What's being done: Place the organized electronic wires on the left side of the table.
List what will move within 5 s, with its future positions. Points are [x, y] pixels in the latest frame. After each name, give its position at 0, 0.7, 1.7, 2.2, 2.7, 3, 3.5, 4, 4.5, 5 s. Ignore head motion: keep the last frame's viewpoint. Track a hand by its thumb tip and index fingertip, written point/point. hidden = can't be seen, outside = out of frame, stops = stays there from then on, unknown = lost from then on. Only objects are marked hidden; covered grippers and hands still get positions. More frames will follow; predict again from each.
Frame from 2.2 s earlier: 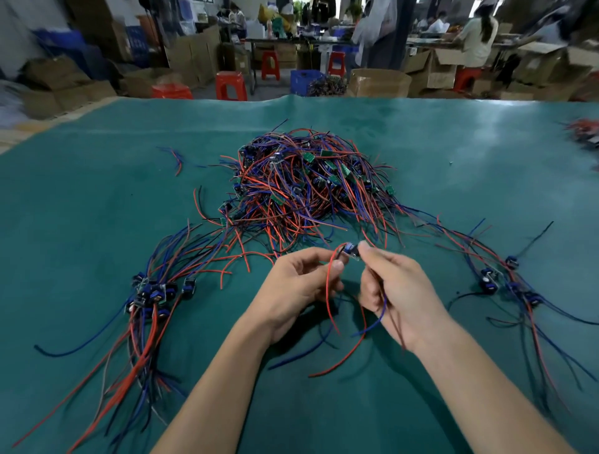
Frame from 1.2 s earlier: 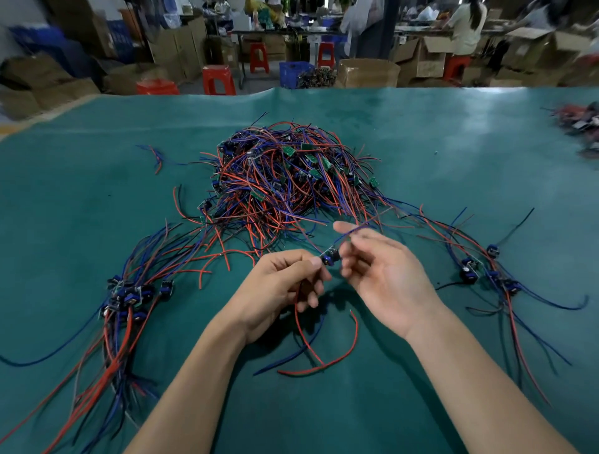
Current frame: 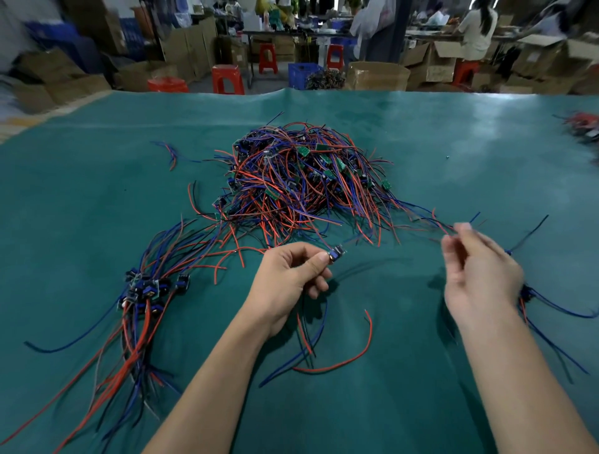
small circuit board with colored wires: [335, 254] [387, 231] [351, 241] [191, 202] [130, 275] stops
small circuit board with colored wires: hidden hidden hidden hidden hidden [299, 190] [342, 167] [362, 220] [323, 250] [341, 252]
loose blue wire: [305, 353] [301, 326] [306, 366] stops
left hand: [326, 257]/[328, 265] [338, 267]/[343, 275] [328, 265]/[335, 265] unknown
right hand: [458, 223]/[464, 230] [383, 230]/[385, 231] [342, 214]/[335, 230] [173, 179]/[178, 197] [232, 199]/[229, 201] [292, 196]/[288, 197] [342, 172]/[351, 160] [356, 232]/[363, 215] [338, 250]/[343, 256] [344, 243]/[349, 244]

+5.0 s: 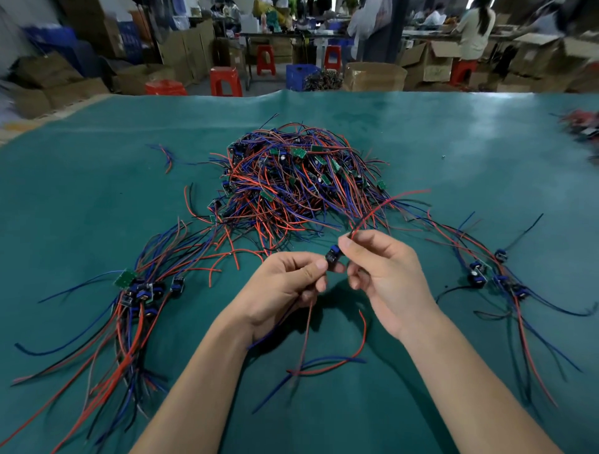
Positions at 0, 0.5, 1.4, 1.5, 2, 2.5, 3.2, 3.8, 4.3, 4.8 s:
small circuit board with colored wires: [334, 254] [341, 262] [349, 241] [360, 233] [515, 229] [184, 213] hidden hidden hidden hidden
small circuit board with colored wires: hidden hidden hidden hidden hidden hidden [288, 195] [270, 185] [313, 195] [317, 236]
left hand: [328, 265]/[342, 274] [336, 270]/[347, 283] [333, 271]/[342, 285] [335, 273]/[345, 287] [329, 275]/[342, 283] [324, 278]/[333, 278] [325, 274]/[337, 271] [323, 273]/[337, 270] [310, 248]/[316, 241] [321, 255]/[328, 265]
right hand: [338, 244]/[342, 245] [403, 223]/[404, 225] [336, 245]/[335, 249] [348, 235]/[346, 236] [512, 206]/[504, 216] [165, 212]/[173, 240] [279, 203]/[285, 191] [316, 172]/[320, 183] [353, 235]/[350, 241] [326, 251]/[335, 268]

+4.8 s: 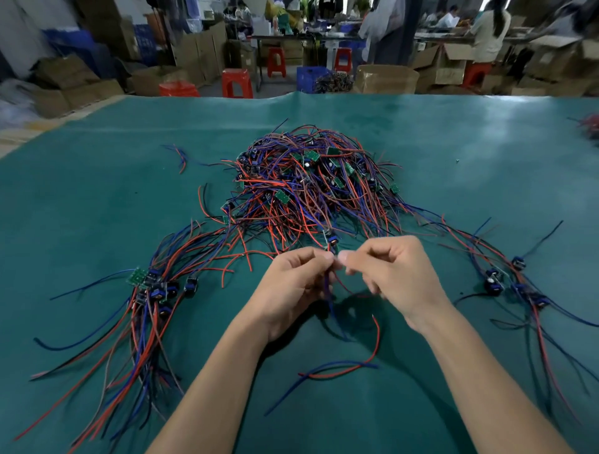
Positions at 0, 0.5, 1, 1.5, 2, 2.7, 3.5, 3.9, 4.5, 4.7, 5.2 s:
small circuit board with colored wires: [331, 239] [385, 228] [367, 238] [342, 255] [344, 255] [344, 259] [392, 216] [489, 174] [186, 284] stops
small circuit board with colored wires: hidden [326, 233] [323, 248] hidden hidden hidden hidden [318, 248] [310, 234] [307, 229] [352, 229]
left hand: [335, 258]/[342, 268] [330, 259]/[335, 248] [332, 252]/[319, 261] [339, 260]/[342, 260] [337, 253]/[345, 265] [335, 258]/[344, 271] [341, 265]/[347, 277] [336, 266]/[346, 274] [310, 257]/[323, 252] [296, 257]/[299, 249] [313, 260]/[321, 255]
right hand: [341, 254]/[350, 271] [372, 226]/[372, 228] [349, 235]/[367, 239] [340, 248]/[341, 250] [346, 242]/[346, 243] [468, 212]/[467, 213] [383, 222]/[385, 218] [487, 164]/[497, 172] [202, 222]/[224, 231] [310, 228]/[309, 231] [346, 230]/[354, 234]

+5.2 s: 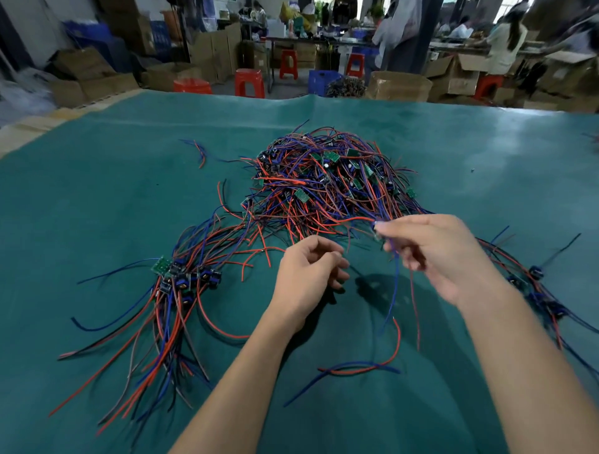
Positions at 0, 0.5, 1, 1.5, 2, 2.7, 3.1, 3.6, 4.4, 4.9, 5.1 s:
small circuit board with colored wires: [378, 230] [355, 246] [361, 250] [367, 252] [368, 255] [397, 228] [559, 181] [557, 245] [194, 291] stops
small circuit board with colored wires: hidden hidden hidden hidden hidden hidden hidden hidden [315, 199] [345, 210] [368, 210]
left hand: [332, 260]/[341, 255] [361, 265]/[367, 263] [352, 257]/[365, 266] [360, 261]/[367, 275] [361, 260]/[367, 273] [361, 267]/[372, 278] [355, 270]/[367, 279] [351, 269]/[362, 272] [342, 265]/[354, 263] [335, 260]/[336, 250] [333, 259]/[334, 247]
right hand: [370, 231]/[377, 236] [354, 247]/[365, 245] [369, 241]/[356, 238] [391, 229]/[390, 236] [489, 221]/[487, 220] [389, 228]/[391, 245] [545, 180]/[547, 186] [546, 253]/[547, 247] [312, 209]/[304, 206] [346, 208]/[342, 207] [369, 215]/[370, 208]

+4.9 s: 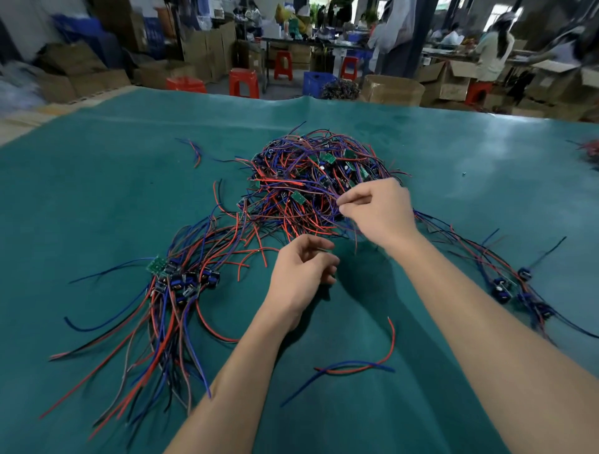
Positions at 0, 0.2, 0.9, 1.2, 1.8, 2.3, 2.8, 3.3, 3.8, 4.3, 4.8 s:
small circuit board with colored wires: [341, 212] [364, 211] [356, 261] [364, 256] [387, 232] [446, 221] [386, 237] [374, 244] [361, 247] [373, 252] [372, 251]
left hand: [331, 260]/[332, 251] [329, 259]/[330, 248] [333, 206]/[343, 223] [354, 246]/[360, 261] [367, 262]/[370, 256] [340, 268]/[335, 229] [370, 251]/[380, 260] [374, 261]/[378, 267] [370, 258]/[375, 265] [373, 264]/[384, 277] [372, 265]/[383, 273]
right hand: [342, 209]/[338, 208] [365, 216]/[366, 209] [356, 264]/[352, 263] [370, 243]/[360, 249] [381, 239]/[388, 231] [438, 225]/[445, 219] [390, 232]/[393, 221] [373, 238]/[380, 235] [364, 239]/[366, 240] [395, 231]/[397, 240] [494, 231]/[493, 230]

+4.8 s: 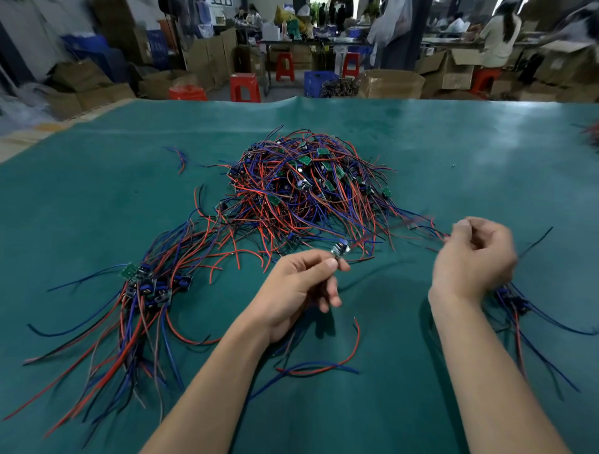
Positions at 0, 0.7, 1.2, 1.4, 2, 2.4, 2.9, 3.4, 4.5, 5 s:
small circuit board with colored wires: [341, 249] [429, 202] [168, 232] hidden hidden hidden hidden hidden hidden hidden
small circuit board with colored wires: hidden hidden hidden hidden [326, 195] [320, 187] [317, 238] [335, 240] [334, 256] [342, 255]
loose blue wire: [299, 366] [299, 360] [296, 354] [292, 354] [291, 352] [291, 351] [290, 347] [295, 354] stops
left hand: [337, 263]/[347, 271] [345, 277]/[354, 288] [335, 279]/[346, 271] [331, 273]/[336, 275] [334, 271]/[344, 268] [333, 272]/[343, 268] [317, 240]/[326, 242] [321, 251]/[333, 237] [325, 240]/[337, 255] [344, 270]/[344, 275]
right hand: [466, 224]/[465, 223] [416, 200]/[417, 210] [154, 207]/[190, 232] [254, 211]/[258, 204] [326, 198]/[323, 191] [331, 195]/[322, 192] [325, 253]/[313, 254] [338, 251]/[343, 249] [334, 248]/[322, 247] [349, 237]/[354, 252]

